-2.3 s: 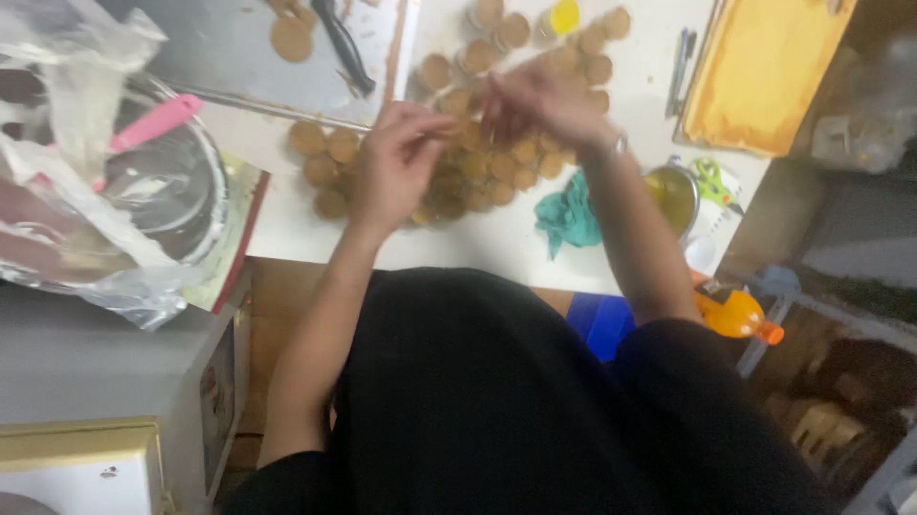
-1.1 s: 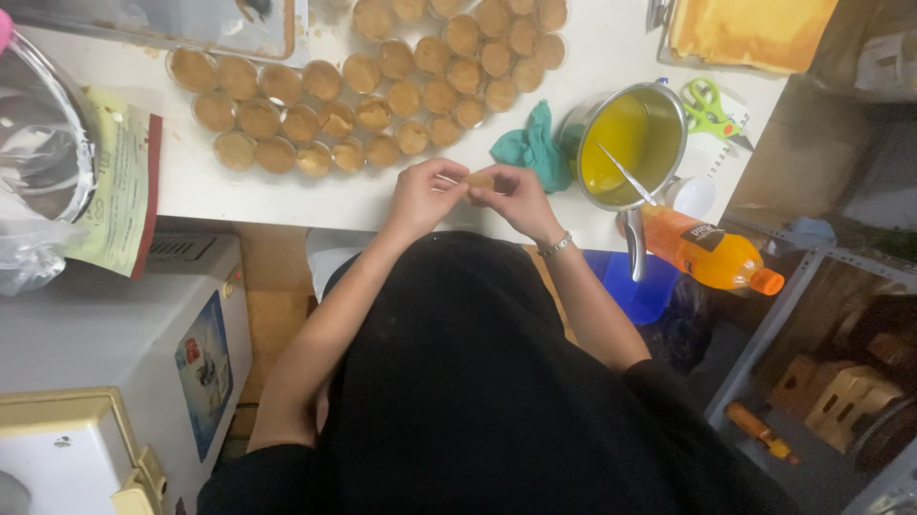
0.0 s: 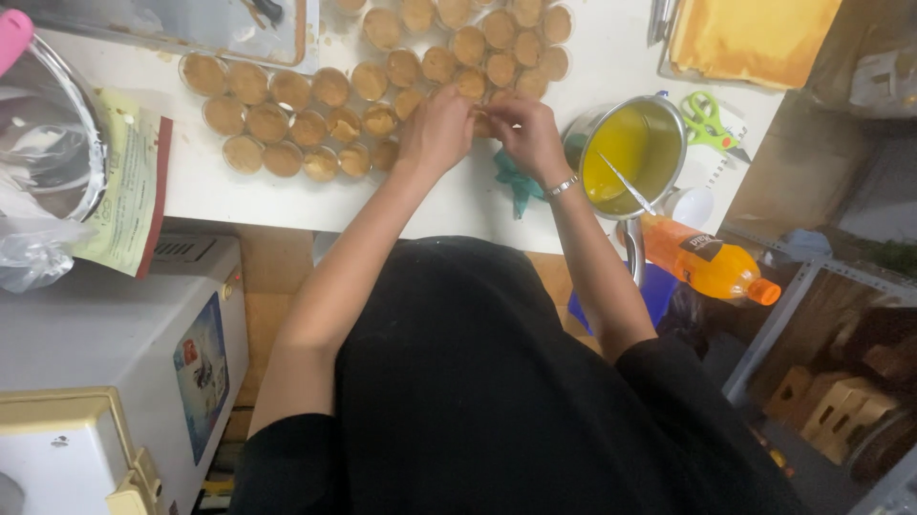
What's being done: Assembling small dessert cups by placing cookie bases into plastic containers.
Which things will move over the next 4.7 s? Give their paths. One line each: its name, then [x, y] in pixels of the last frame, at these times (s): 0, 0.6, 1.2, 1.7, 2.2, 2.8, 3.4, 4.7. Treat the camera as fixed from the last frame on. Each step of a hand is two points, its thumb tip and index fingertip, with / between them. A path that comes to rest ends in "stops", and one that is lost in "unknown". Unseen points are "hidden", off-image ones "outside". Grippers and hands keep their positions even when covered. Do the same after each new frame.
left hand: [471, 116]/[468, 114] [468, 109]/[463, 105] [467, 114]/[463, 110] [474, 120]/[465, 122] [462, 129]/[467, 129] [456, 137]/[465, 129] [459, 139]/[464, 125] [528, 215]/[532, 153]
right hand: [491, 119]/[484, 104] [483, 142]/[484, 131] [476, 144]/[477, 111] [479, 145]/[482, 109] [480, 147]/[477, 131] [481, 150]/[475, 130] [481, 151]/[474, 122] [580, 217]/[597, 150]

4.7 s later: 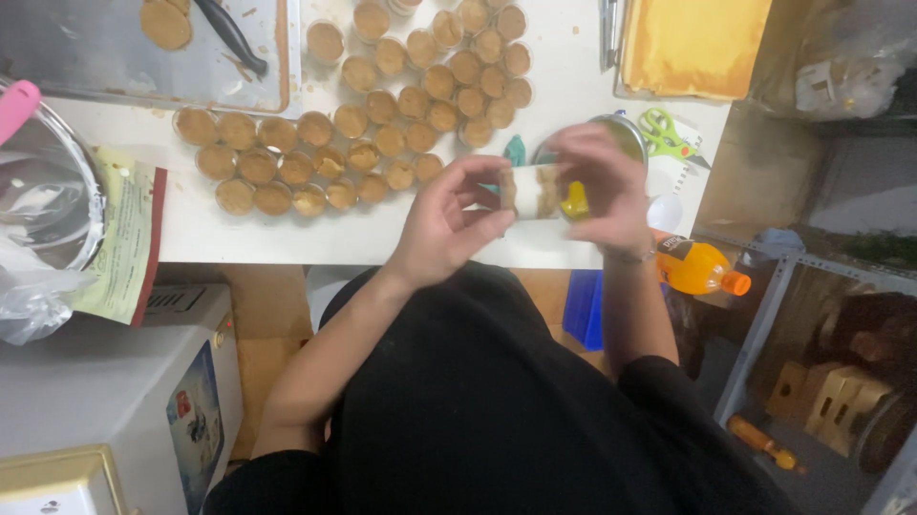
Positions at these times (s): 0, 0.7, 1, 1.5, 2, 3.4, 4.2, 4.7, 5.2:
black-handled knife: [209, 7] [209, 7] [209, 7] [209, 7] [209, 7] [209, 7] [209, 7] [222, 32] outside
clear cup of layered cake and cream: [533, 192] [556, 233] [558, 236] [553, 231] [556, 228] [471, 197] [438, 145] hidden hidden
round brown cake disc: [166, 24] [166, 24] [166, 24] [166, 24] [166, 24] hidden hidden hidden outside
left hand: [508, 221]/[506, 166] [532, 270]/[532, 202] [534, 271]/[533, 204] [531, 265]/[528, 201] [526, 260]/[529, 223] [433, 243]/[428, 232] [312, 229]/[315, 221] [174, 35]/[147, 11] [174, 30]/[158, 23]
right hand: [556, 219]/[562, 158] [585, 239]/[598, 221] [587, 232]/[597, 228] [582, 235]/[592, 222] [588, 220]/[591, 205] [467, 215]/[475, 183] [386, 56]/[388, 49] [177, 3]/outside [223, 24]/outside

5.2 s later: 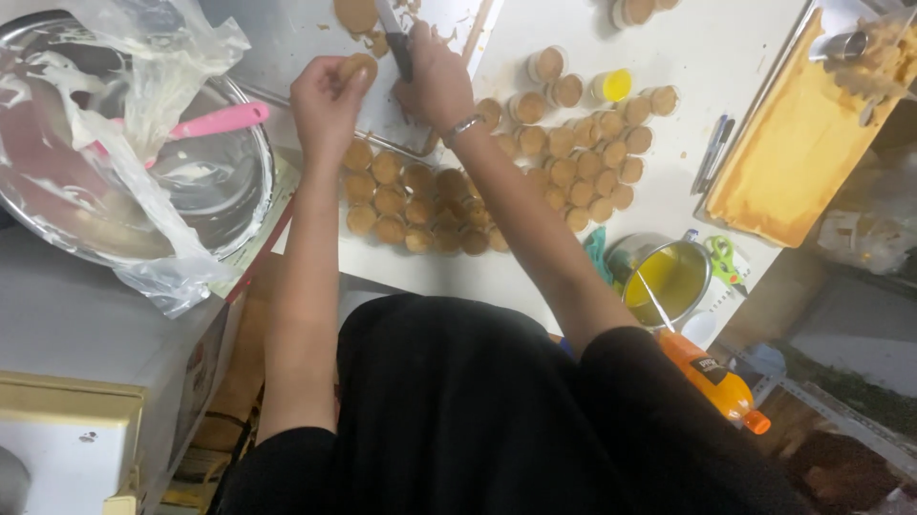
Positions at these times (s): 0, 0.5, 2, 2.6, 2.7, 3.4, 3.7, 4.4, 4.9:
black-handled knife: [396, 34] [419, 75] [442, 111] [432, 110] [430, 116] [426, 116] [425, 112] [417, 116] [408, 114]
round brown cake disc: [357, 72] [365, 73] [375, 107] [361, 62] [358, 59] [377, 65] [379, 59] [387, 59] [394, 62]
left hand: [365, 74]/[354, 64] [376, 77]/[371, 58] [406, 112]/[411, 90] [390, 55]/[397, 49] [386, 52]/[392, 47] [394, 58]/[401, 53] [373, 48]/[393, 41] [382, 48]/[405, 53] [385, 52]/[412, 51]
right hand: [401, 75]/[416, 42] [446, 102]/[442, 81] [480, 130]/[469, 113] [457, 137]/[442, 134] [455, 140]/[440, 139] [447, 142]/[431, 134] [446, 138]/[432, 130] [439, 138]/[423, 138] [431, 134]/[418, 143]

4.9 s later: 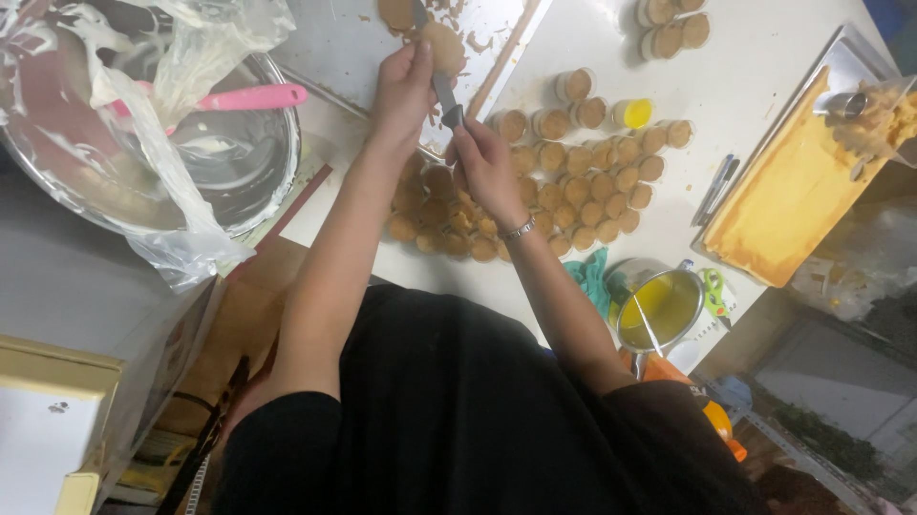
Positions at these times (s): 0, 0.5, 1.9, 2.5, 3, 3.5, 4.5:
black-handled knife: [447, 103] [418, 115] [420, 49] stops
round brown cake disc: [443, 49] [404, 33] [403, 142] [417, 180] stops
thin round brown cake slice: hidden hidden [605, 206] [571, 237] stops
left hand: [425, 40]/[451, 43] [346, 25]/[382, 19] [386, 117]/[398, 127] [406, 159]/[412, 159] stops
right hand: [459, 128]/[444, 136] [449, 127]/[431, 147] [600, 218]/[609, 206] [577, 237]/[583, 228] stops

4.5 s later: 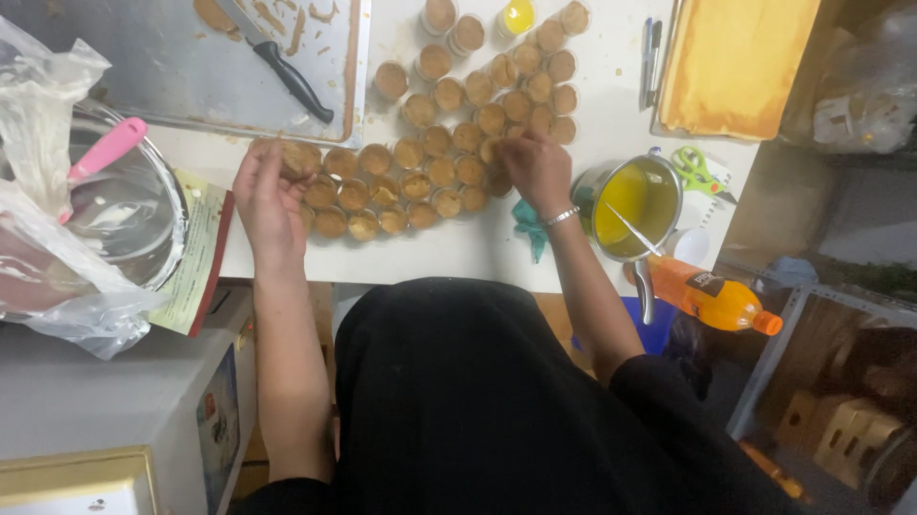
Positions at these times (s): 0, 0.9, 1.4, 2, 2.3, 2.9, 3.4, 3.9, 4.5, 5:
round brown cake disc: [298, 159] [462, 167] [499, 121] [542, 53] [533, 42] [530, 35] hidden hidden hidden hidden
left hand: [272, 148]/[283, 145] [454, 173]/[451, 155] [490, 130]/[487, 116] [475, 81]/[472, 66] [447, 68]/[442, 54] [438, 79]/[431, 62] [405, 84]/[398, 68] [378, 93]/[370, 76] [350, 100]/[340, 84] [276, 82]/[268, 58]
right hand: [500, 152]/[501, 148] [474, 168]/[469, 167] [512, 138]/[508, 113] [553, 53]/[559, 40] [540, 47]/[549, 32] [535, 40]/[540, 35] [544, 49]/[548, 46] [539, 41]/[544, 40] [540, 36]/[548, 34] [514, 32]/[510, 12]

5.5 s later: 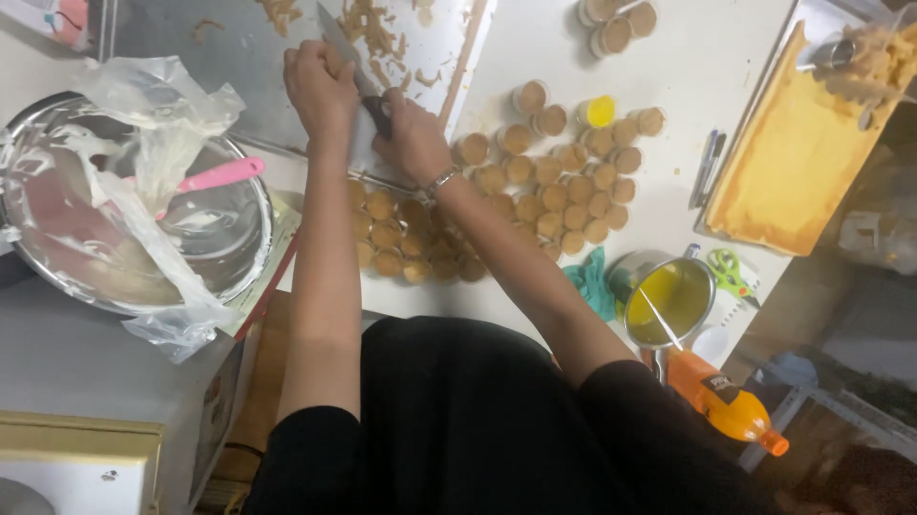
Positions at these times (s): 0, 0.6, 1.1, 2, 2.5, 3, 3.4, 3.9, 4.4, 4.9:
black-handled knife: [367, 94] [407, 97] [445, 119] [430, 117] [417, 120] [415, 118] [416, 115] [411, 120] [392, 131] [378, 137]
round brown cake disc: [332, 60] [332, 73] [370, 120] [371, 77] [362, 70] [381, 77] [396, 80] [403, 80] [388, 84] [358, 87]
left hand: [348, 66]/[322, 43] [333, 77]/[331, 55] [393, 127]/[399, 104] [381, 72]/[385, 61] [377, 64]/[383, 60] [364, 69]/[390, 68] [382, 68]/[405, 71] [380, 64]/[409, 79] [357, 62]/[386, 63] [341, 84]/[350, 67]
right hand: [379, 133]/[387, 99] [425, 122]/[413, 116] [472, 131]/[460, 118] [443, 138]/[427, 138] [434, 142]/[417, 144] [432, 139]/[411, 140] [430, 136]/[411, 137] [422, 141]/[405, 140] [409, 143]/[401, 159] [405, 138]/[374, 160]

